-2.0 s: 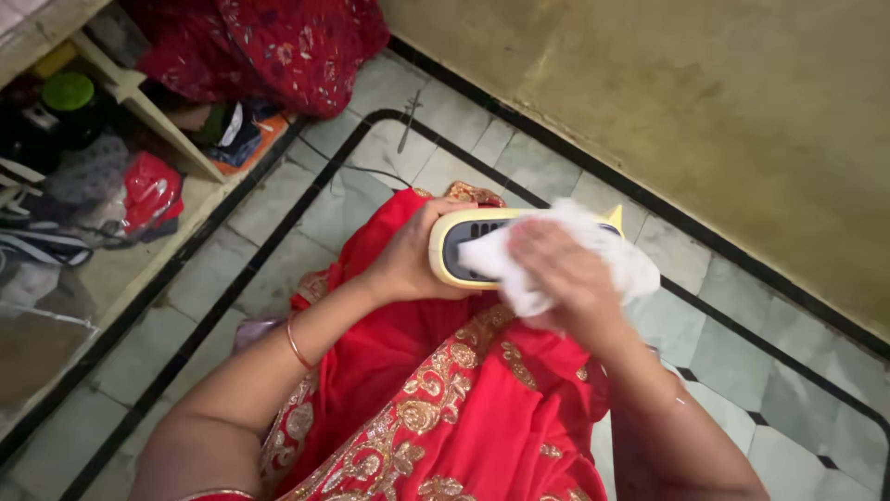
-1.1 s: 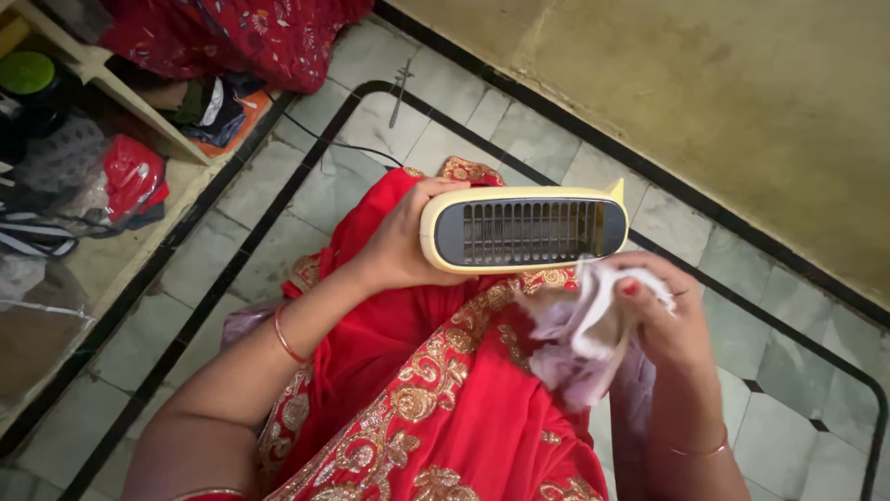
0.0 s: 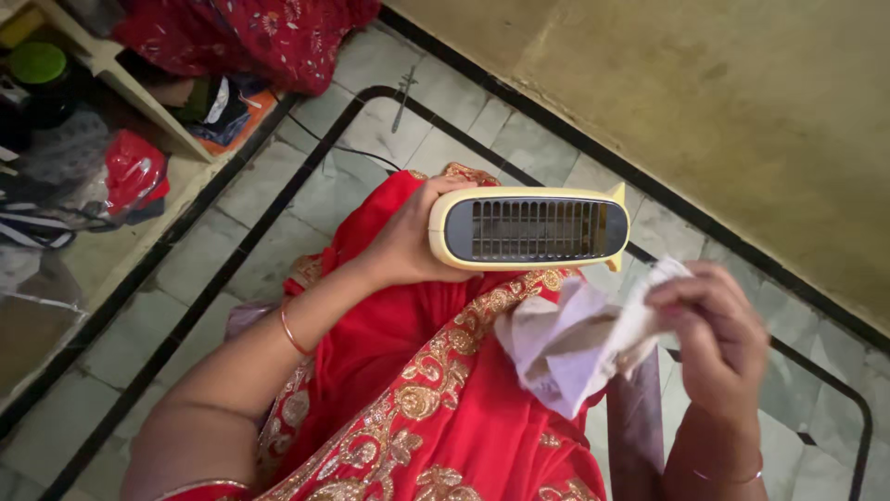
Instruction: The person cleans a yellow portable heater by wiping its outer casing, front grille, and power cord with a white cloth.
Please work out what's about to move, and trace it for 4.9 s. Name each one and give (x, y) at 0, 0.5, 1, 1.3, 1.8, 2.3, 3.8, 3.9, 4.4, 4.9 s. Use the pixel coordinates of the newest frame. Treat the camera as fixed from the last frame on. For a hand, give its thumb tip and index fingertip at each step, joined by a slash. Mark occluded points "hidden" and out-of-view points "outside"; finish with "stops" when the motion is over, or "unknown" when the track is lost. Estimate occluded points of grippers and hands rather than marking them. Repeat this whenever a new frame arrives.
white cloth: (584, 337) (517, 324) (553, 308) (540, 297) (525, 288) (520, 297) (530, 315) (532, 311) (526, 305) (523, 303)
left hand: (477, 275)/(464, 189) (478, 280)/(465, 195) (478, 277)/(464, 191) (478, 277)/(462, 190) (477, 275)/(460, 190) (491, 291)/(468, 204) (492, 296)/(474, 207) stops
right hand: (671, 312)/(659, 301) (548, 310)/(555, 299) (572, 269)/(564, 258) (514, 238)/(525, 231) (496, 214)/(513, 207) (517, 241)/(536, 238) (542, 278)/(543, 276) (542, 263)/(545, 260) (529, 251)/(537, 237) (529, 245)/(535, 239)

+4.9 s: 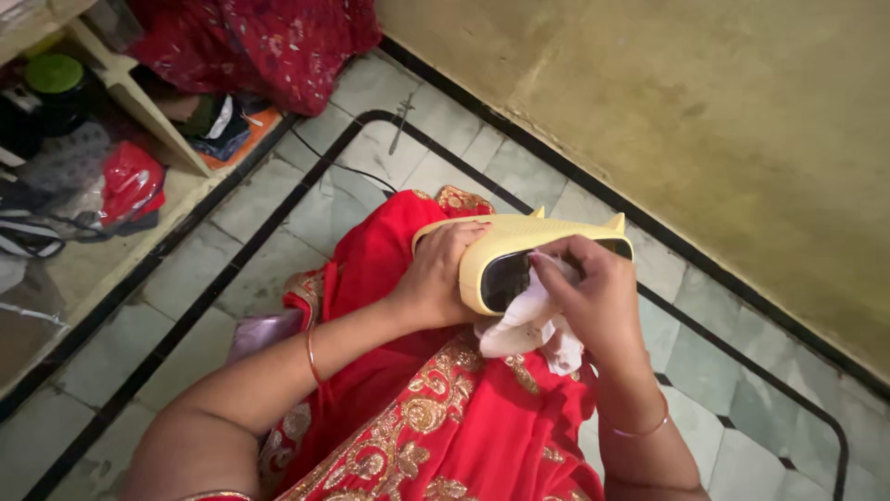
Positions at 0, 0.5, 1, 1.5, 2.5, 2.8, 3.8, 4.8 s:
yellow portable heater: (528, 260) (531, 258) (528, 259) (530, 259) (531, 257) (529, 257) (525, 258) (528, 230)
white cloth: (531, 317) (543, 337) (545, 323) (544, 319) (551, 322) (558, 315) (563, 281) (511, 320)
left hand: (499, 310)/(483, 230) (499, 309)/(483, 228) (498, 311)/(486, 232) (498, 311)/(482, 229) (497, 311)/(486, 227) (495, 308)/(484, 223) (503, 298)/(484, 219) (484, 284)/(462, 201)
right hand: (538, 263)/(543, 257) (566, 299)/(563, 295) (546, 267)/(548, 258) (546, 261)/(551, 255) (556, 278)/(562, 275) (577, 270)/(580, 262) (618, 217)/(629, 203) (553, 334)/(557, 298)

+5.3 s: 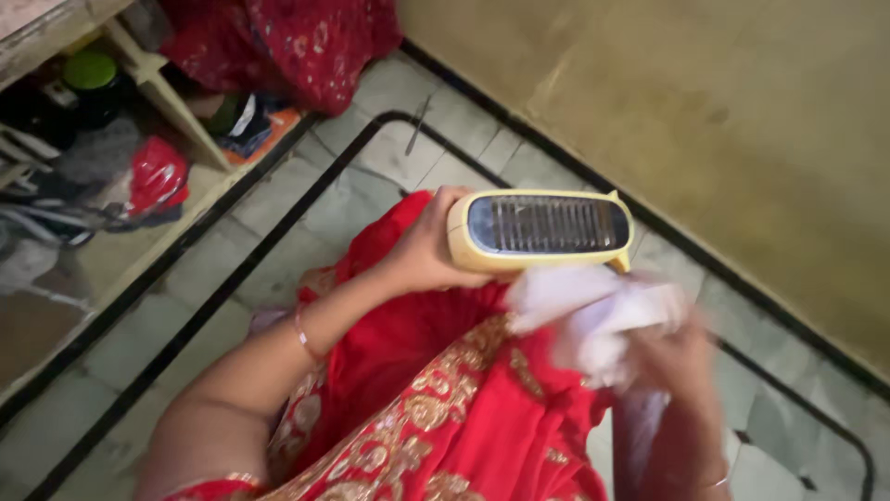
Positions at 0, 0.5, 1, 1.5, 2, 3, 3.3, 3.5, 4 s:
yellow portable heater: (540, 231) (534, 251) (547, 251) (540, 252) (549, 247) (544, 250) (539, 240) (545, 239) (536, 249)
white cloth: (595, 315) (542, 243) (487, 265) (605, 235) (526, 240) (624, 227) (573, 243) (480, 248) (540, 189)
left hand: (494, 279)/(470, 197) (493, 297)/(485, 206) (494, 297)/(485, 221) (497, 297)/(488, 219) (484, 291)/(481, 204) (495, 297)/(491, 212) (492, 288)/(484, 205) (489, 285)/(482, 204) (491, 297)/(490, 213)
right hand: (626, 316)/(631, 281) (539, 277)/(549, 214) (469, 284)/(476, 254) (625, 261)/(628, 224) (472, 272)/(474, 224) (625, 247)/(636, 220) (552, 275)/(569, 237) (474, 287)/(463, 242) (529, 191)/(535, 176)

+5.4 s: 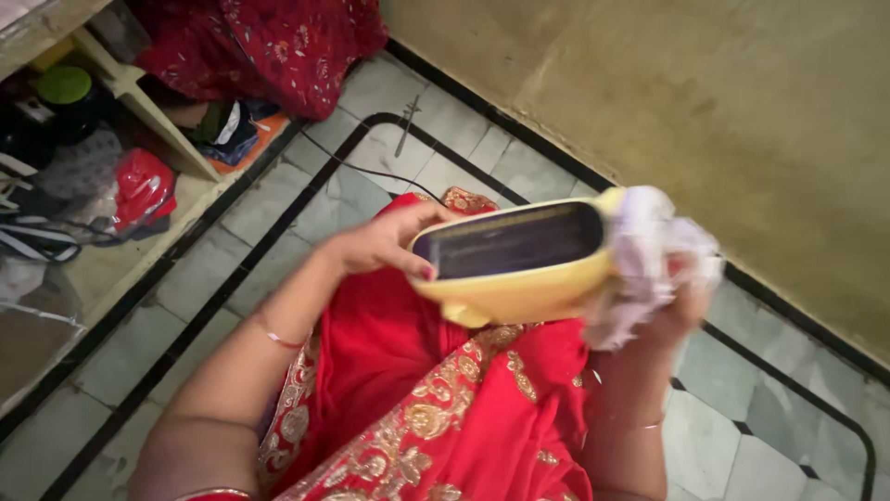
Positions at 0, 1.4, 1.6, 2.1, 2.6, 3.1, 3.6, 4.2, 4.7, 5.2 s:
yellow portable heater: (517, 262) (481, 268) (485, 255) (488, 254) (488, 259) (483, 253) (486, 244) stops
white cloth: (651, 257) (509, 215) (503, 281) (498, 231) (548, 224) (572, 269) (563, 223) (545, 198) (579, 196) (587, 200)
left hand: (437, 280)/(470, 227) (465, 307)/(457, 216) (462, 296)/(451, 201) (458, 286)/(451, 193) (469, 296)/(466, 207) (468, 288)/(462, 203) (466, 273)/(449, 190) (466, 263)/(444, 178) (458, 265)/(441, 183) (450, 275)/(443, 190)
right hand: (688, 265)/(672, 237) (516, 230)/(522, 219) (493, 311)/(497, 288) (500, 255)/(509, 221) (557, 244)/(548, 210) (558, 300)/(564, 272) (564, 245)/(564, 219) (551, 180)/(548, 167) (579, 178)/(575, 178) (602, 179)/(592, 185)

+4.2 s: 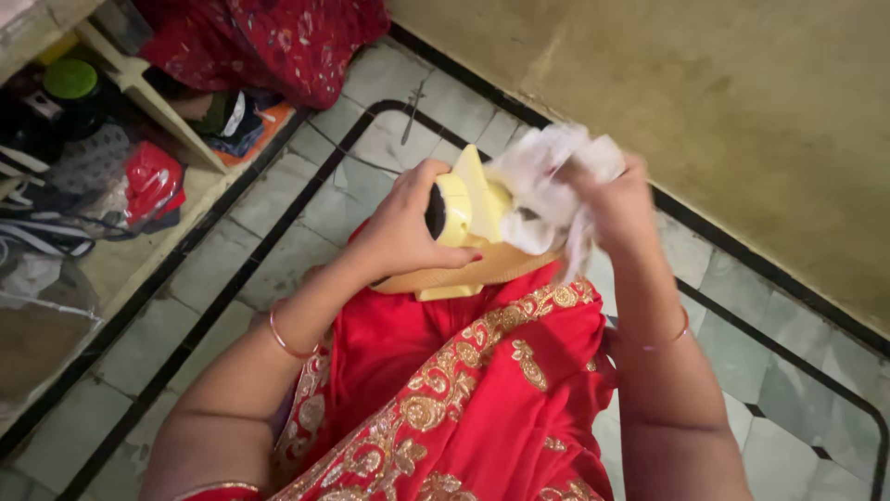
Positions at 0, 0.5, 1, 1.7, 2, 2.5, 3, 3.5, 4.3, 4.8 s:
yellow portable heater: (487, 231) (491, 232) (492, 235) (489, 232) (484, 227) (493, 241) (485, 236) (492, 252) (493, 246) (492, 253)
white cloth: (553, 188) (588, 184) (597, 188) (598, 268) (581, 251) (632, 223) (616, 265) (533, 205) (528, 259) (492, 238)
left hand: (474, 256)/(450, 170) (466, 257)/(448, 175) (458, 267)/(450, 182) (463, 255)/(449, 175) (462, 241)/(435, 162) (458, 270)/(451, 186) (449, 265)/(446, 183) (461, 291)/(465, 201) (472, 283)/(466, 195) (472, 284)/(457, 186)
right hand: (559, 169)/(556, 156) (588, 166)/(584, 166) (612, 166)/(602, 173) (611, 268)/(610, 239) (590, 253)/(605, 220) (634, 233)/(656, 219) (603, 271)/(603, 261) (538, 226)/(544, 208) (530, 268)/(528, 247) (512, 270)/(504, 222)

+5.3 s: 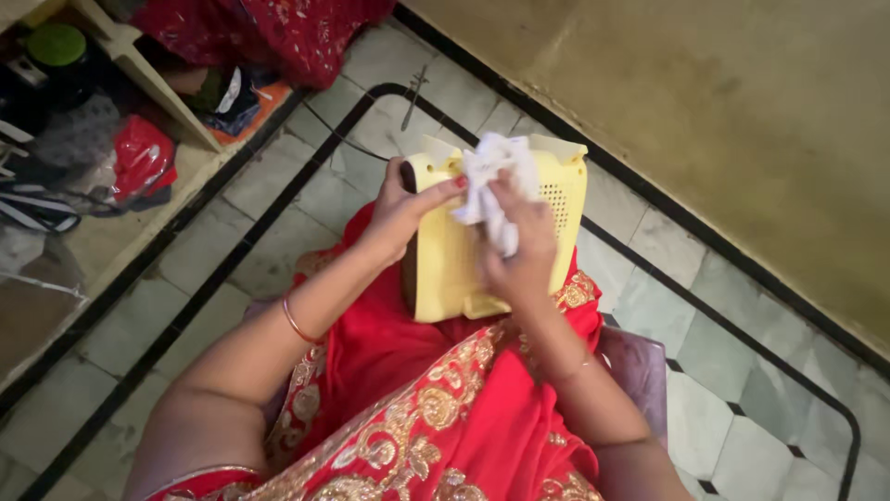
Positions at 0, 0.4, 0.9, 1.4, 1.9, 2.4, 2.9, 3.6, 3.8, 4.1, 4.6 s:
white cloth: (494, 185) (505, 194) (493, 196) (432, 276) (547, 243) (449, 273) (518, 283) (516, 296) stops
left hand: (453, 186)/(428, 163) (439, 174)/(423, 163) (428, 166)/(420, 164) (436, 173)/(418, 163) (434, 172)/(417, 163) (431, 171)/(414, 163) (432, 169)/(415, 156) (452, 176)/(394, 116) (531, 337)/(502, 163) (642, 421)/(721, 301) (639, 380)/(707, 300)
right hand: (486, 228)/(496, 184) (497, 227)/(513, 180) (478, 227)/(493, 180) (445, 319)/(416, 278) (535, 256)/(558, 216) (464, 311)/(431, 278) (533, 313)/(523, 286) (508, 319)/(499, 301) (508, 325)/(504, 310) (508, 317)/(501, 299) (508, 326)/(506, 299)

